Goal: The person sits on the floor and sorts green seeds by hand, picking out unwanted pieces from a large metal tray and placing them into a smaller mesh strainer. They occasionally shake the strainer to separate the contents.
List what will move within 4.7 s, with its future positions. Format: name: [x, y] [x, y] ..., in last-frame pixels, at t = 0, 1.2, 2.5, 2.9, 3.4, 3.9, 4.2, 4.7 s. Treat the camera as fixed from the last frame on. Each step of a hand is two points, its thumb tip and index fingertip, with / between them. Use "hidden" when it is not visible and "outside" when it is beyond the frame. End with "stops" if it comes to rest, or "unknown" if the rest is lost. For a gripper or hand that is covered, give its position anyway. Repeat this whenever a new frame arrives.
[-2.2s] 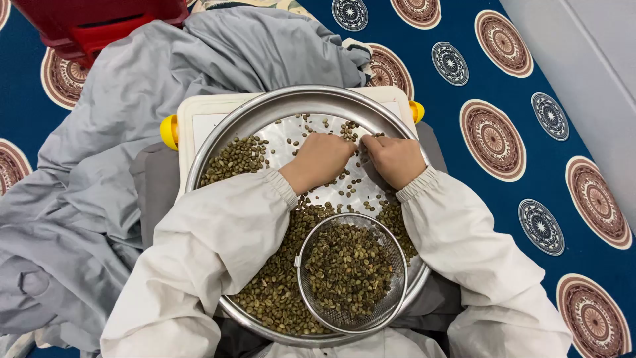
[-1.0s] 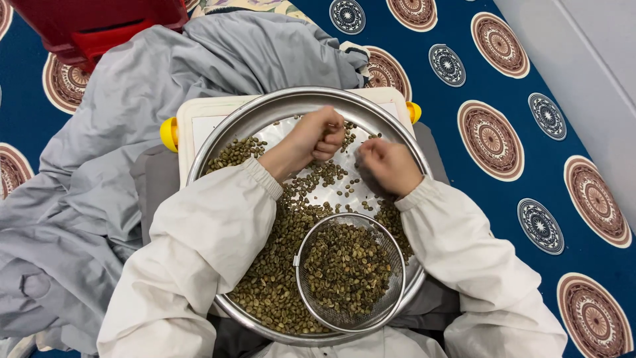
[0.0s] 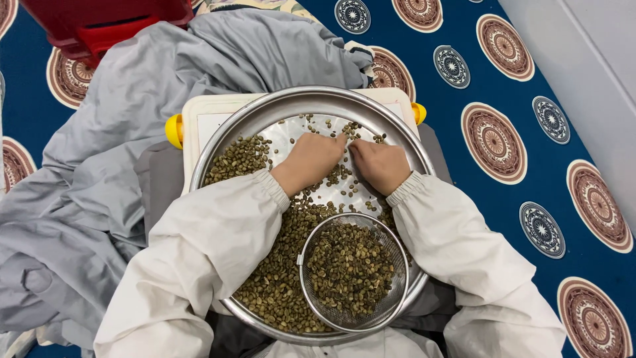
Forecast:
left hand: [331, 147]/[335, 144] [327, 123]/[337, 131] [323, 115]/[325, 119] [344, 148]/[348, 146] [337, 141]/[338, 139] [351, 141]/[346, 142] [339, 143]/[340, 150] [334, 155]/[336, 157]
right hand: [354, 151]/[353, 147] [367, 136]/[362, 129] [414, 122]/[405, 126] [356, 152]/[349, 139] [390, 129]/[391, 139] [367, 152]/[364, 147] [366, 148]/[366, 145] [410, 128]/[409, 129]

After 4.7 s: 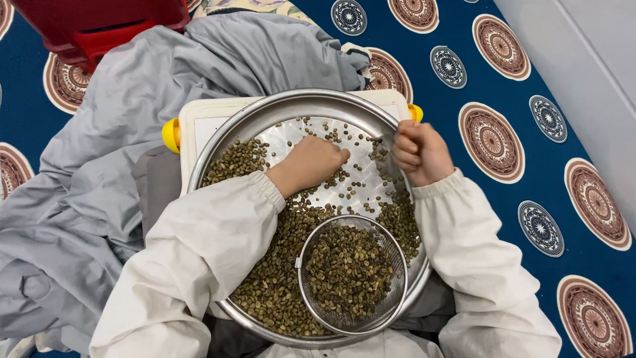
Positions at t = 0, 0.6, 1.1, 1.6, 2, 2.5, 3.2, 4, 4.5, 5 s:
left hand: [332, 156]/[335, 158] [352, 194]/[354, 197] [353, 302]/[371, 297] [301, 226]/[313, 221] [300, 225]/[310, 224] [292, 214]/[303, 208] [288, 214]/[301, 209] [298, 180]/[304, 177] [316, 165]/[315, 167] [309, 158]/[311, 157]
right hand: [408, 129]/[407, 130] [366, 328]/[335, 303] [381, 137]/[387, 139] [366, 180]/[359, 178] [348, 178]/[346, 174] [391, 165]/[383, 166] [378, 146]/[374, 147] [337, 168]/[342, 165] [331, 171]/[325, 168] [331, 173]/[329, 165]

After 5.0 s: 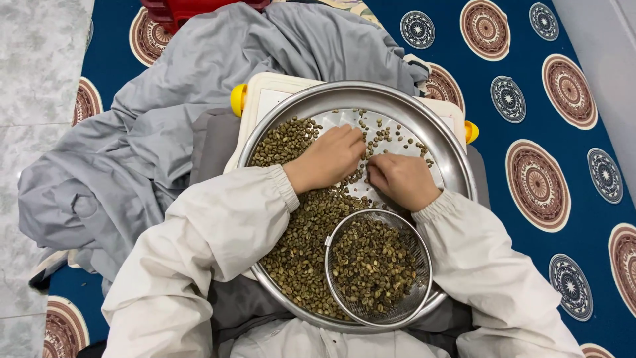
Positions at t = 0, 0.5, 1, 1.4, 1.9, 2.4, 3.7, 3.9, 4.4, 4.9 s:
left hand: [357, 150]/[358, 150] [342, 127]/[347, 124] [341, 171]/[351, 173] [347, 187]/[349, 189] [335, 129]/[338, 133] [337, 113]/[342, 118] [333, 147]/[335, 146] [338, 147]/[340, 151] [339, 149]/[341, 145] [333, 127]/[336, 138]
right hand: [372, 171]/[372, 162] [372, 165]/[366, 158] [360, 183]/[354, 177] [369, 171]/[364, 164] [373, 150]/[367, 146] [379, 131]/[371, 125] [388, 131]/[381, 129] [374, 138]/[368, 128] [388, 120]/[384, 123] [370, 126]/[370, 125]

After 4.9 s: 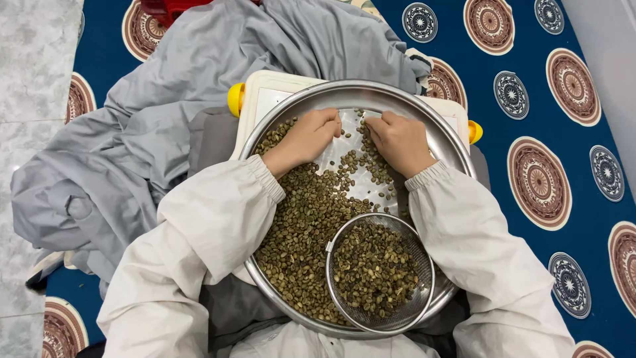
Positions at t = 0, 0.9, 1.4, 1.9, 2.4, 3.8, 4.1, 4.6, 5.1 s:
large round metal tray: [357, 208] [357, 208] [357, 208] [357, 208] [357, 208] [357, 208] [360, 210] [358, 198] [356, 171]
small mesh strainer: [381, 272] [381, 272] [381, 272] [381, 272] [381, 272] [381, 272] [385, 275] [393, 185] [415, 140]
left hand: [334, 126]/[336, 137] [341, 123]/[341, 121] [345, 113]/[341, 110] [340, 136]/[340, 142] [328, 154]/[331, 151] [274, 218]/[282, 199] [257, 197]/[237, 162] [246, 168]/[243, 144] [279, 82]/[284, 66]
right hand: [371, 124]/[371, 123] [366, 117]/[367, 118] [384, 110]/[381, 110] [377, 164]/[374, 157] [377, 167]/[368, 163] [407, 285]/[373, 260] [418, 238]/[412, 225] [437, 173]/[427, 176] [457, 151]/[449, 155]

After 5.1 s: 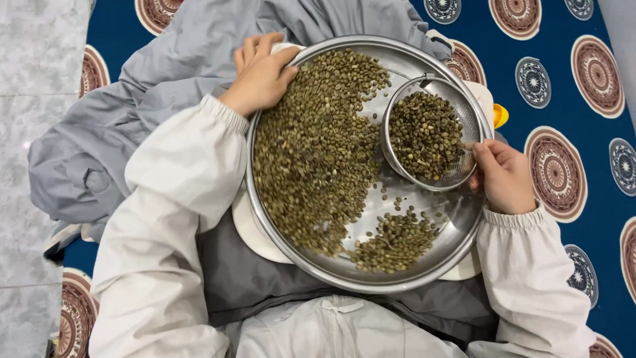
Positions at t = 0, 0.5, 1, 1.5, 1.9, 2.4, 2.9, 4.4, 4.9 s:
large round metal tray: [370, 164] [367, 159] [367, 159] [367, 159] [367, 159] [367, 159] [367, 159] [354, 169] [366, 183]
small mesh strainer: [434, 133] [442, 127] [459, 122] [503, 112] [523, 121] [512, 131] [505, 138] [334, 220] [334, 220]
left hand: [294, 68]/[300, 51] [404, 277]/[408, 251] [390, 238]/[413, 218] [427, 117]/[422, 83] [455, 182]/[464, 169] [389, 237]/[401, 229] [422, 257]/[439, 231] [236, 118]/[248, 102] [292, 88]/[289, 65]
right hand: [479, 146]/[470, 151] [490, 145]/[484, 150] [505, 145]/[500, 148] [546, 145]/[539, 146] [560, 158]/[555, 158] [550, 161]/[543, 164] [548, 163]/[538, 166] [462, 201]/[483, 184] [463, 191]/[472, 181]

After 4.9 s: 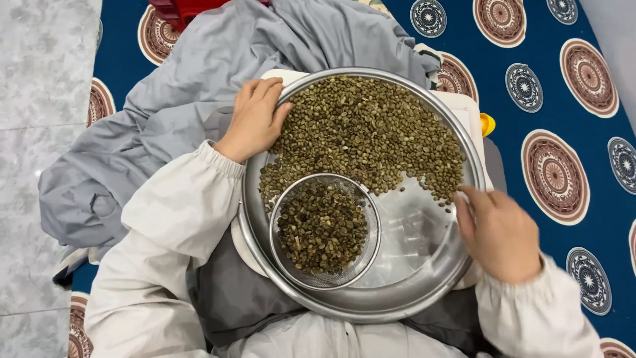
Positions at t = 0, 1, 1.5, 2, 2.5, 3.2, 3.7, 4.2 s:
left hand: [287, 107]/[284, 85] [379, 143]/[391, 113] [373, 157]/[385, 119] [362, 166]/[357, 115] [341, 137]/[340, 112] [373, 131]/[380, 134] [368, 133]/[364, 134] [354, 96]/[363, 105]
right hand: [460, 197]/[468, 187] [382, 156]/[393, 121] [374, 158]/[384, 121] [373, 175]/[386, 133] [385, 163]/[394, 126] [401, 124]/[393, 118] [380, 138]/[379, 135] [395, 115]/[385, 107]

